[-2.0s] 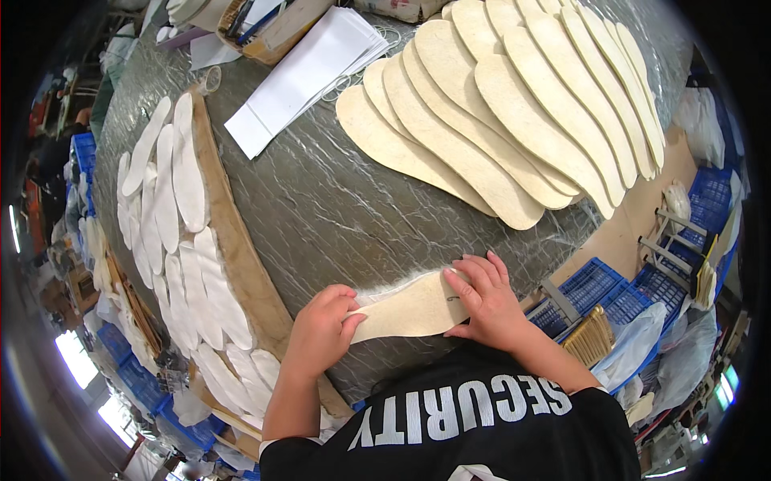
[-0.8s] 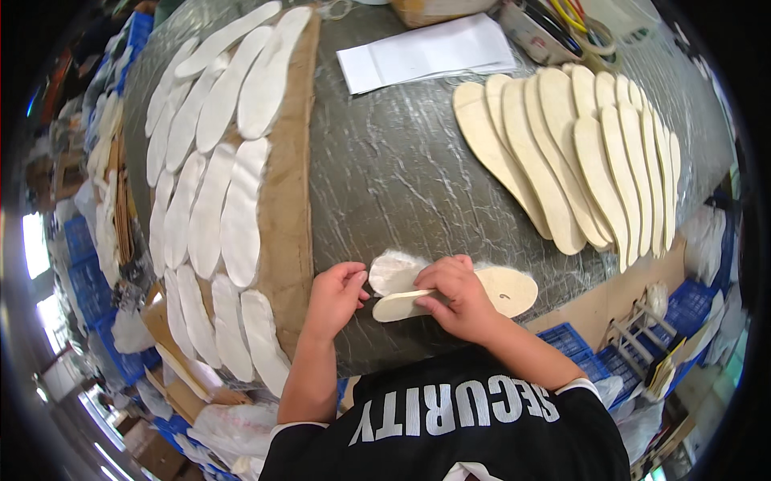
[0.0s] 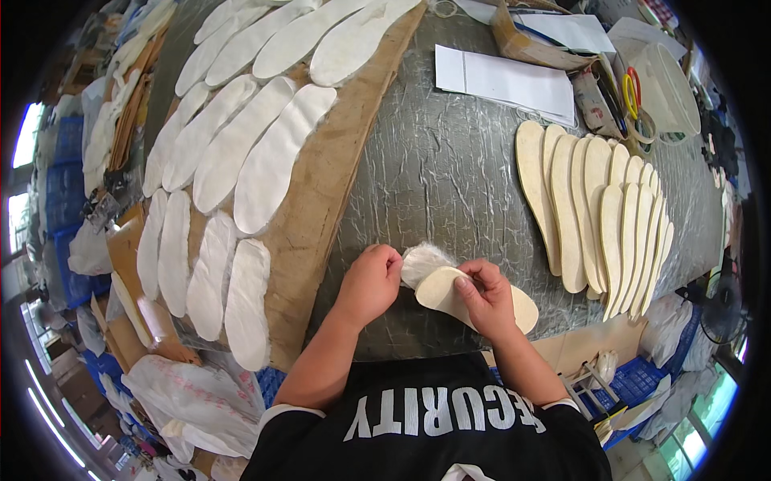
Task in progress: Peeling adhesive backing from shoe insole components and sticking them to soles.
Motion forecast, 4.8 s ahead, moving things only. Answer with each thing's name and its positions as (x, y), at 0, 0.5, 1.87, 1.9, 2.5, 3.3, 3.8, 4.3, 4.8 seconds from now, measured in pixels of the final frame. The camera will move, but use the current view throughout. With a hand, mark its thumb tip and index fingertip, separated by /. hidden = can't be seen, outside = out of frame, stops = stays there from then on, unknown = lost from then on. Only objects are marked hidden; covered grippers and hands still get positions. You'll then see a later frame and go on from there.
beige felt insole: (477, 302) (479, 300) (484, 303) (484, 303) (485, 303) (479, 308) (464, 309) (460, 311) (465, 307)
white fleece insole liner: (448, 274) (453, 271) (458, 275) (458, 275) (458, 276) (462, 285) (453, 296) (448, 300) (461, 327)
left hand: (395, 264)/(392, 261) (412, 271)/(413, 275) (418, 280)/(418, 281) (418, 280)/(419, 282) (418, 286)/(420, 289) (431, 311)/(427, 291) (402, 313)/(399, 298) (401, 309)/(399, 297) (419, 330)/(406, 280)
right hand: (452, 284)/(454, 279) (454, 276)/(457, 274) (458, 279)/(459, 277) (458, 279)/(459, 276) (456, 280)/(462, 277) (443, 302)/(453, 296) (442, 321)/(452, 289) (435, 320)/(440, 301) (464, 278)/(456, 290)

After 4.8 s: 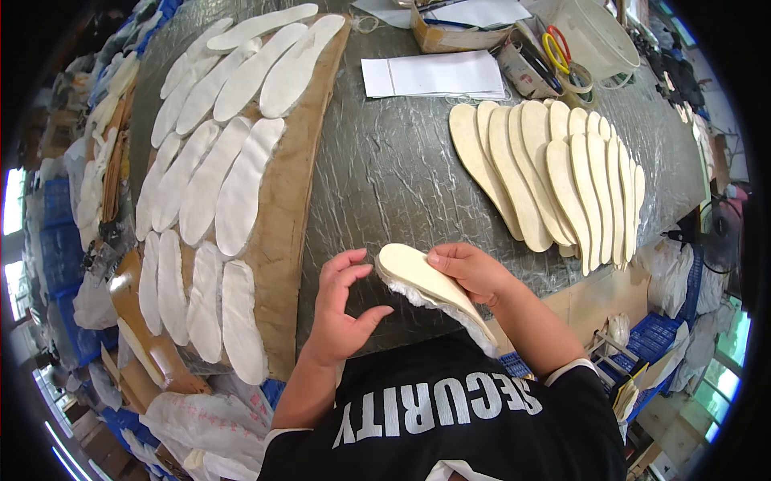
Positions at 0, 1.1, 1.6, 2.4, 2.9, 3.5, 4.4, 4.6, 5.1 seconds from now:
beige felt insole: (434, 286) (460, 334) (459, 340) (437, 301) (436, 296) (436, 303) (420, 295) (432, 292) (177, 293)
white fleece insole liner: (434, 305) (456, 347) (457, 351) (440, 312) (440, 306) (437, 310) (420, 291) (431, 288) (175, 288)
left hand: (390, 312)/(365, 266) (422, 350)/(426, 301) (418, 336)/(426, 317) (398, 306)/(396, 298) (399, 299)/(397, 295) (398, 305)/(398, 301) (403, 309)/(394, 264) (404, 305)/(395, 274) (195, 368)/(179, 358)
right hand: (426, 258)/(422, 272) (408, 307)/(395, 319) (405, 317)/(397, 328) (423, 306)/(428, 293) (421, 295)/(430, 292) (427, 307)/(431, 296) (435, 303)/(452, 260) (459, 292)/(472, 255) (488, 267)/(486, 250)

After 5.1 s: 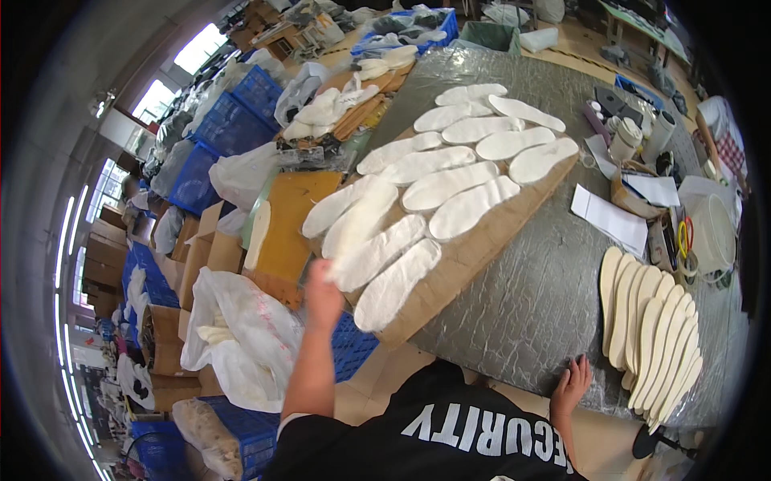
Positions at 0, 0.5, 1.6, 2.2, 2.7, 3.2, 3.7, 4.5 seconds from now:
beige felt insole: (359, 228) (272, 239) stops
white fleece insole liner: (359, 225) (272, 239) stops
white fleece insole liner: (398, 285) (398, 285) (522, 321) (541, 338) (563, 358) stops
beige felt insole: (678, 349) (678, 349) (678, 349) (678, 349) (678, 349) (682, 374) (706, 375) (586, 359)
left hand: (330, 280)/(328, 263) (315, 250)/(313, 243) (498, 312)/(511, 317) (500, 333)/(513, 350) (486, 347)/(487, 362) (530, 353)/(530, 358) (532, 361)/(531, 366) (559, 356)/(561, 324)
right hand: (567, 373)/(572, 361) (563, 363)/(569, 355) (537, 364)/(545, 361) (560, 367)/(564, 363) (572, 375)/(574, 369) (651, 413)/(661, 403) (689, 412)/(692, 407) (510, 381)/(530, 351)

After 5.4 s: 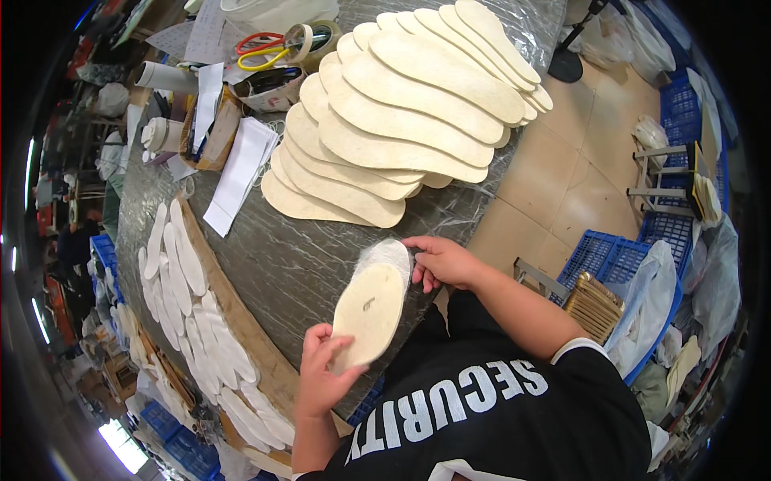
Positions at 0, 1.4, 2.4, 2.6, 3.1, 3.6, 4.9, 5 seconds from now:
white fleece insole liner: (376, 289) (374, 292) (364, 302) (361, 304) (355, 296) (337, 298) (323, 319) (321, 320)
beige felt insole: (366, 316) (376, 287) (372, 294) (362, 298) (349, 309) (319, 308) (300, 338) (302, 338)
left hand: (368, 374)/(355, 345) (372, 335)/(357, 306) (383, 334)/(364, 300) (384, 337)/(362, 310) (346, 344)/(341, 342) (342, 337)/(340, 334) (344, 340)/(347, 339) (342, 341)/(345, 341)
right hand: (418, 259)/(400, 247) (415, 261)/(395, 250) (402, 309)/(369, 268) (409, 313)/(360, 279) unknown

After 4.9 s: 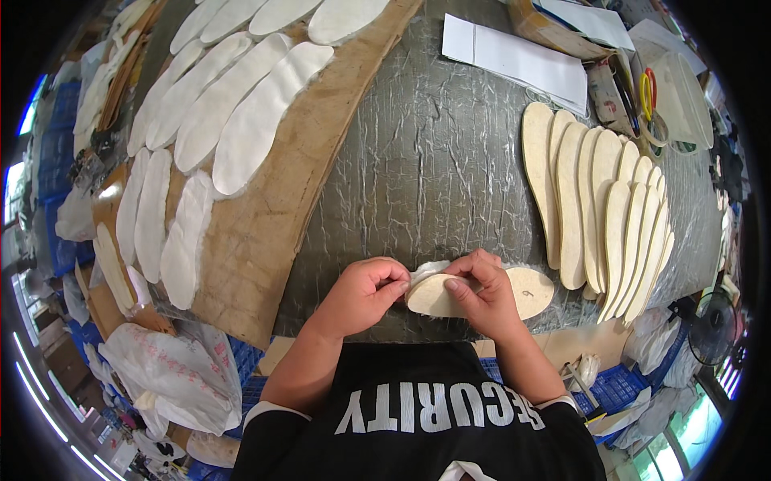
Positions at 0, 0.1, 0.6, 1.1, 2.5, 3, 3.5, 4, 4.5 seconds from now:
white fleece insole liner: (458, 271) (458, 271) (462, 271) (459, 278) (451, 284) (450, 295) (459, 298) (451, 296) (436, 326)
beige felt insole: (479, 295) (480, 295) (481, 295) (474, 296) (465, 294) (463, 297) (467, 302) (460, 301) (438, 297)
left hand: (403, 285)/(406, 286) (406, 286)/(407, 289) (407, 290)/(407, 293) (407, 282)/(410, 282) (398, 319)/(396, 303) (405, 306)/(404, 290) (430, 308)/(421, 308) (424, 320)/(420, 301) (409, 314)/(411, 239)
right hand: (445, 285)/(446, 278) (445, 286)/(447, 279) (444, 287)/(451, 276) (430, 306)/(445, 298) (440, 313)/(450, 270) (439, 319)/(446, 292) (435, 323)/(443, 298) (437, 319)/(450, 310) (462, 282)/(456, 292)

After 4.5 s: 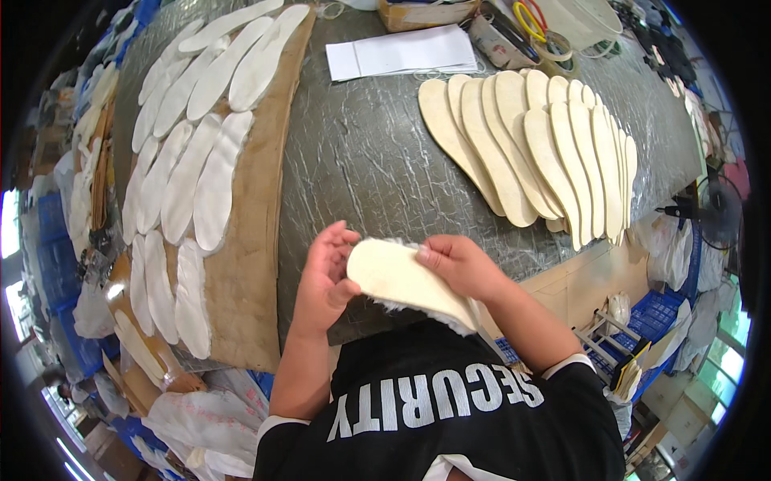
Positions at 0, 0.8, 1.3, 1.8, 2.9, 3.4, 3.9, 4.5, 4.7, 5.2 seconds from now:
white fleece insole liner: (422, 309) (426, 304) (415, 264) (409, 281) (140, 337) (140, 337) hidden hidden hidden hidden
beige felt insole: (412, 281) (430, 293) (415, 268) (410, 288) (139, 340) (139, 340) hidden hidden hidden hidden
white fleece insole liner: (193, 298) (193, 298) (193, 298) (193, 298) (260, 298) (334, 273) (372, 248) stops
beige felt insole: (585, 168) (585, 168) (585, 168) (585, 168) (585, 168) (585, 168) (585, 168) (585, 168) (594, 169) (633, 130)
left hand: (354, 290)/(350, 235) (377, 290)/(370, 282) (396, 282)/(382, 237) (385, 304)/(371, 291) (234, 308)/(236, 303) (302, 301)/(322, 296) (506, 231)/(510, 224) (552, 217)/(564, 206) (554, 218)/(566, 206) (603, 149)/(583, 137)
right hand: (412, 257)/(416, 269) (418, 262)/(395, 292) (404, 302)/(402, 240) (439, 261)/(443, 228) (281, 291)/(285, 283) (386, 277)/(389, 257) (468, 253)/(468, 239) (549, 254)/(556, 249) (595, 231)/(604, 212) (608, 240)/(623, 215)

